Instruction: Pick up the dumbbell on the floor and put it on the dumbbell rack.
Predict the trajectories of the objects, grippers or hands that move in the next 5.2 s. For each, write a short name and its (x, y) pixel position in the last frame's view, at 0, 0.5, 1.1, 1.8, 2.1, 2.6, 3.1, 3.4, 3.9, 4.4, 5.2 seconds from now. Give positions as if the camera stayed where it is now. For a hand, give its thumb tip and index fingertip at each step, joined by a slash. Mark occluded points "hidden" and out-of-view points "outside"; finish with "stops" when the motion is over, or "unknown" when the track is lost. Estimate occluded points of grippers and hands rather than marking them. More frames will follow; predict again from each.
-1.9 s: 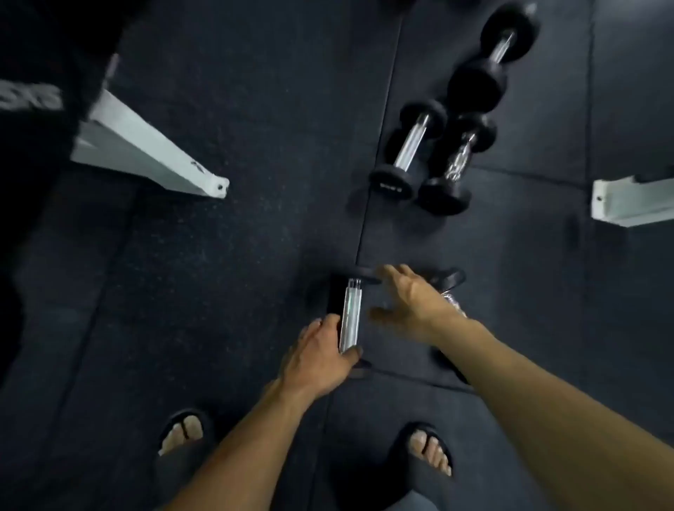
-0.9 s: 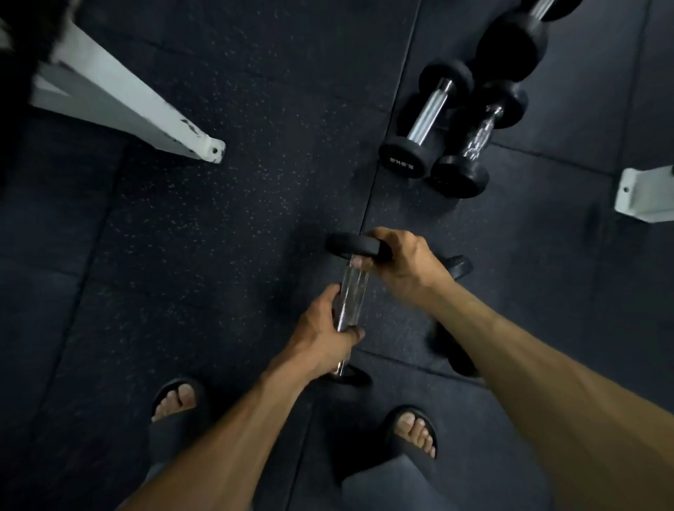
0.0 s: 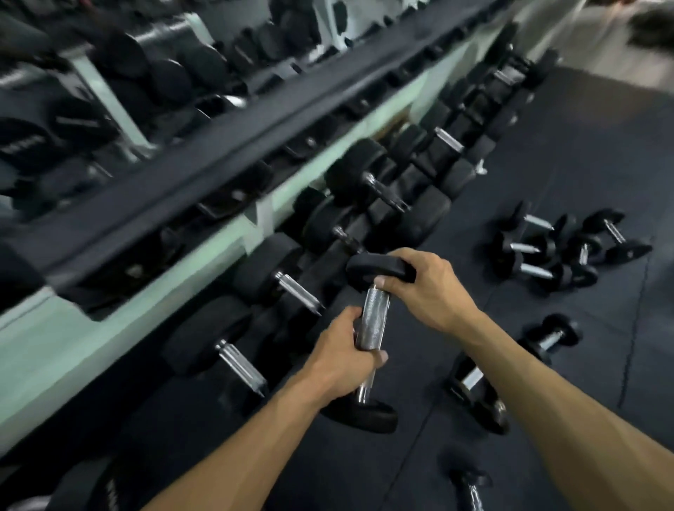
small black dumbbell with straight chrome handle: (372, 335) (146, 217) (93, 215) (73, 209) (70, 200) stops
small black dumbbell with contoured chrome handle: (474, 498) (474, 498) (474, 498) (474, 498) (474, 498) (474, 498) (474, 498) (474, 498) outside (492, 502) (560, 422)
left hand: (387, 353)/(376, 315) (155, 228)/(142, 197) (103, 211)/(83, 203) (67, 206)/(58, 196) (102, 223)/(95, 211) (459, 414)/(435, 378) outside outside/(504, 502) (468, 483)/(495, 475) (481, 473)/(505, 458) (528, 404)/(559, 354)
right hand: (375, 278)/(378, 267) (123, 152)/(128, 142) (49, 168)/(50, 160) (76, 170)/(91, 151) (135, 193)/(159, 168) (494, 369)/(502, 321) outside outside outside outside (637, 472)/(654, 450)

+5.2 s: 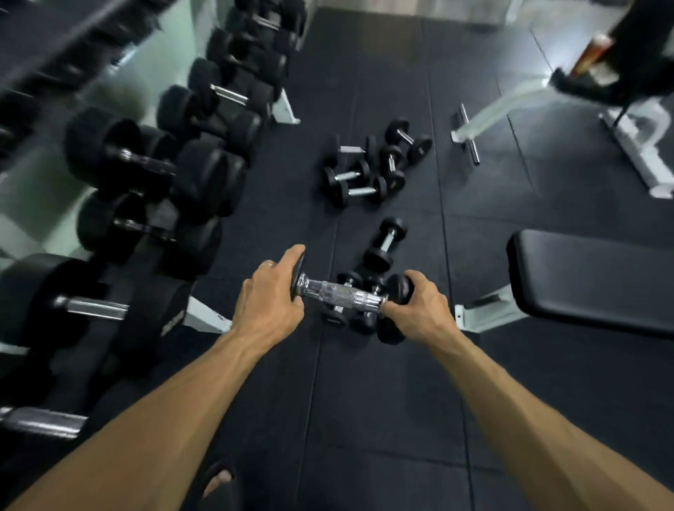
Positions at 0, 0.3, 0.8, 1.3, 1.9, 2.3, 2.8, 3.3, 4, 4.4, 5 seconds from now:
small black dumbbell with contoured chrome handle: (340, 295) (226, 247) outside outside outside outside outside stops
left hand: (298, 294)/(301, 240) (158, 248)/(148, 172) outside outside outside outside outside (192, 237)/(189, 200) (338, 283)/(328, 277) (348, 303)/(333, 306) (339, 311)/(317, 309)
right hand: (381, 301)/(395, 279) (275, 250)/(300, 225) outside/(42, 99) outside outside outside outside (252, 197)/(280, 167) (355, 235)/(359, 224) (352, 274)/(352, 264) (347, 277)/(346, 273)

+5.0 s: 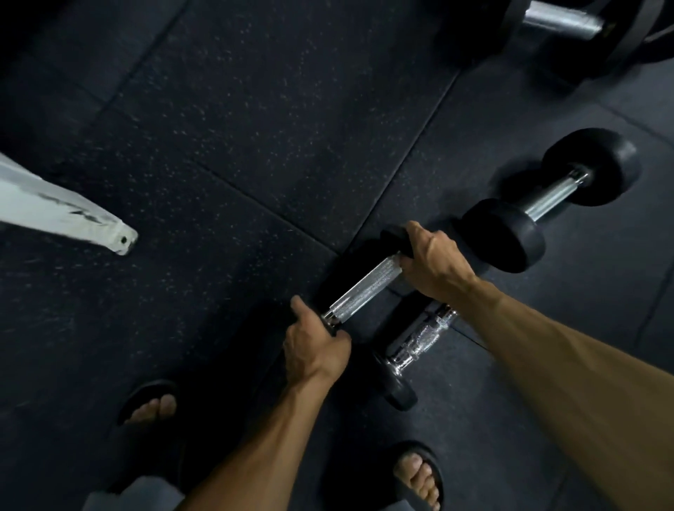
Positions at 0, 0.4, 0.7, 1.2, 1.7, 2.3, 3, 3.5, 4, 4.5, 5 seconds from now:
small black dumbbell with straight chrome handle: (364, 290) (375, 277) hidden hidden hidden hidden hidden hidden hidden hidden hidden
left hand: (341, 330)/(297, 295) (319, 315)/(265, 236) unknown
right hand: (402, 253)/(405, 238) (455, 235)/(474, 224) unknown

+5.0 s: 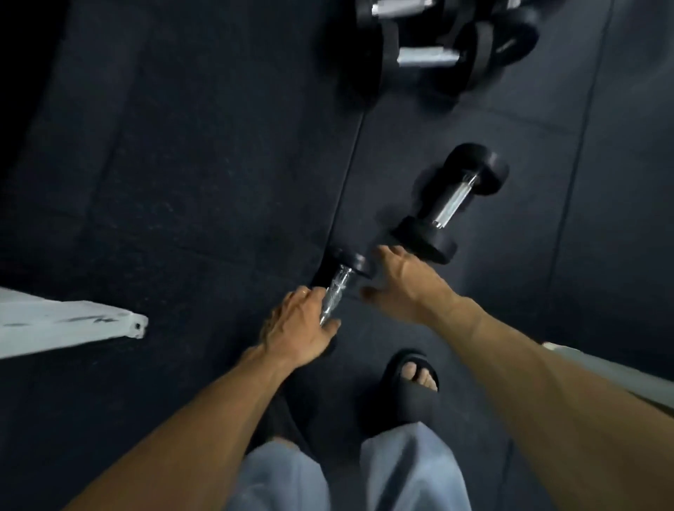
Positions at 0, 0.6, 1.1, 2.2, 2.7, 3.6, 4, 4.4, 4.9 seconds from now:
small black dumbbell with contoured chrome handle: (335, 294) (334, 294) (336, 274) hidden hidden hidden hidden hidden hidden
left hand: (341, 317)/(326, 292) (337, 315)/(329, 295) (351, 305)/(332, 274) unknown
right hand: (360, 290)/(374, 260) (345, 272)/(345, 253) (348, 237)/(344, 208) unknown

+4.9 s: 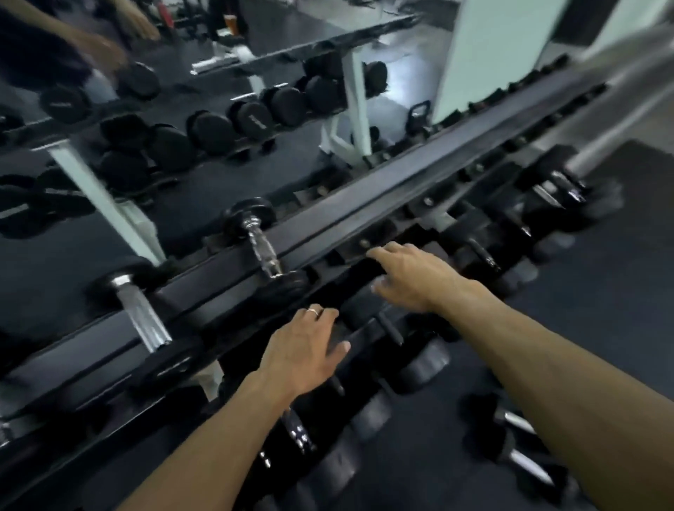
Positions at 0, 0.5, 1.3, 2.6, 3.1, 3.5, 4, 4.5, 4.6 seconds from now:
thick-headed black dumbbell with chrome handle: outside outside outside outside outside (628, 330) (472, 210) (353, 189) (350, 191)
left hand: (352, 333)/(339, 301) outside/(510, 483) outside outside outside/(650, 464) (629, 371)/(600, 318) (490, 242)/(460, 216) (374, 208)/(343, 193) (371, 208)/(337, 195)
right hand: (370, 284)/(369, 251) (560, 488)/(559, 448) outside outside outside (645, 294)/(624, 259) (476, 175)/(454, 156) (348, 162)/(326, 151) (345, 166)/(321, 156)

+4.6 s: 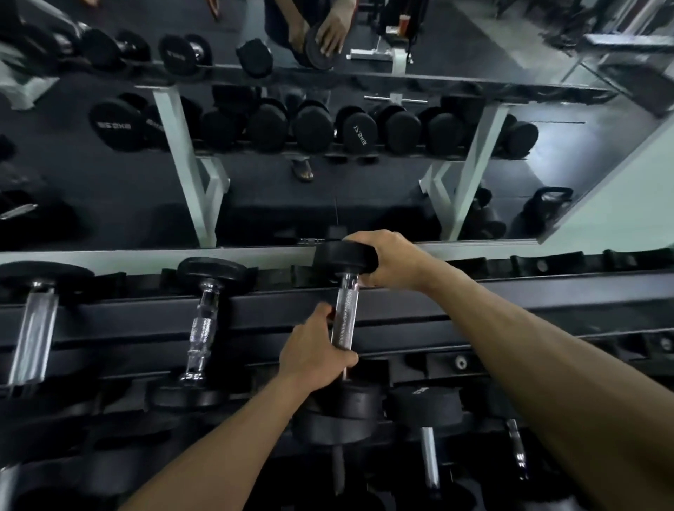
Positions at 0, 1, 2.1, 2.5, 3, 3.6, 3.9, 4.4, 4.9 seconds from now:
left hand: (358, 357)/(334, 307) (357, 341)/(335, 308) outside outside outside outside outside outside outside
right hand: (359, 283)/(337, 253) (360, 286)/(362, 256) outside outside outside outside outside outside outside

